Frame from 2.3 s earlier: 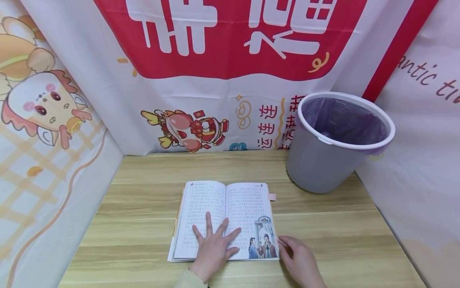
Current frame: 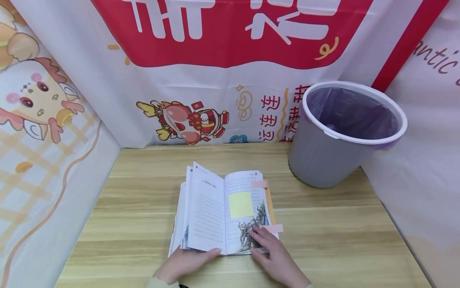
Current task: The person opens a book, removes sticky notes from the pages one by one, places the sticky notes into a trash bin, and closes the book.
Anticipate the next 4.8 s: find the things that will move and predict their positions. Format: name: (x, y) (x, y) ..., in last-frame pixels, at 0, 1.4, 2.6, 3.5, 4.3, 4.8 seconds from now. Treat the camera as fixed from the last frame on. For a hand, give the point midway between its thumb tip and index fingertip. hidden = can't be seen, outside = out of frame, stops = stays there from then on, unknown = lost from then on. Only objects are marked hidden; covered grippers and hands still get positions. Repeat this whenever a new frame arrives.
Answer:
illustrated paperback book: (224, 213) (227, 215) (232, 214) stops
yellow square sticky note: (241, 205) (241, 205) (241, 205) (250, 202) (251, 198) (253, 196)
left hand: (215, 240) (185, 225) (243, 239) (245, 238) unknown
right hand: (247, 241) (246, 247) (261, 229) (249, 208) (256, 200) (258, 196)

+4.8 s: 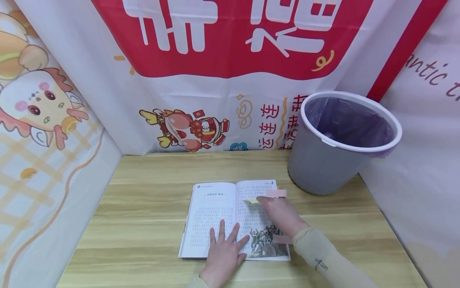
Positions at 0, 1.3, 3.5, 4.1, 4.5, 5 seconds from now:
yellow square sticky note: (253, 201) (295, 148) hidden hidden hidden hidden
right hand: (257, 201) (303, 153) (342, 121) (331, 141) (318, 170) (302, 200)

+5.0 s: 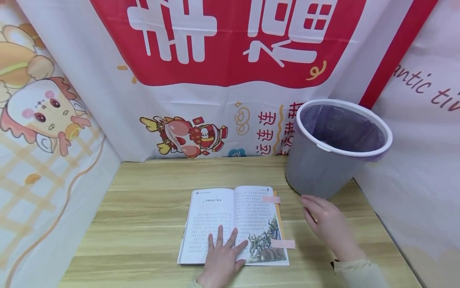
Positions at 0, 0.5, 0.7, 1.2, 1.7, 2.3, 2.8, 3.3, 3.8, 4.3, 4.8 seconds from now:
right hand: (298, 203) (292, 224) (288, 231) (283, 238) (281, 241) (279, 240) (279, 240) (278, 242) (279, 241) (285, 240) (284, 239)

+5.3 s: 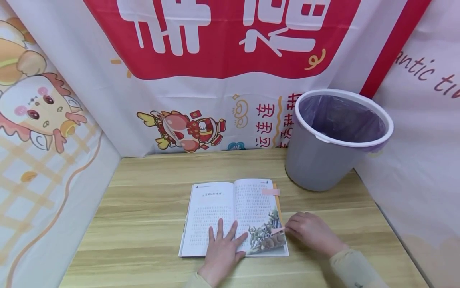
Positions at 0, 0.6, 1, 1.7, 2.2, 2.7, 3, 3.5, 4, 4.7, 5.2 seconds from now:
pink sticky note strip: (279, 230) (285, 214) (304, 186) (347, 117) (345, 107) (329, 119) (336, 127) hidden hidden hidden hidden
right hand: (283, 229) (287, 214) (308, 189) (355, 120) (352, 109) (336, 119) (337, 124) (340, 122) (338, 119) (332, 119) (315, 132)

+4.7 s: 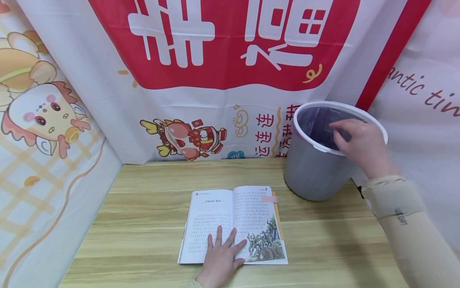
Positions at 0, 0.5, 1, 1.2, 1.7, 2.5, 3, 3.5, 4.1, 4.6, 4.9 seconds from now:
right hand: (329, 129) (313, 141) (297, 156) (291, 162) (279, 178) (273, 199) (274, 206) (275, 208) (269, 200) stops

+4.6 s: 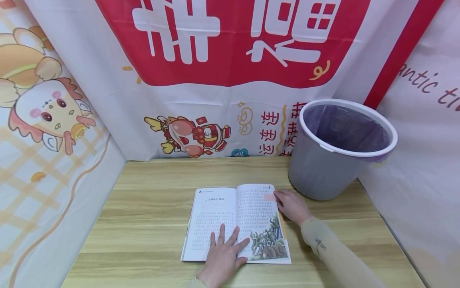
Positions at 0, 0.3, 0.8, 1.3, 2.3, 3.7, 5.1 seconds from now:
pink sticky note strip: (270, 198) (271, 196) (273, 197) (275, 199) (270, 198) (285, 174) (335, 125)
right hand: (271, 196) (273, 196) (275, 197) (277, 195) (271, 199) (287, 176) (338, 126)

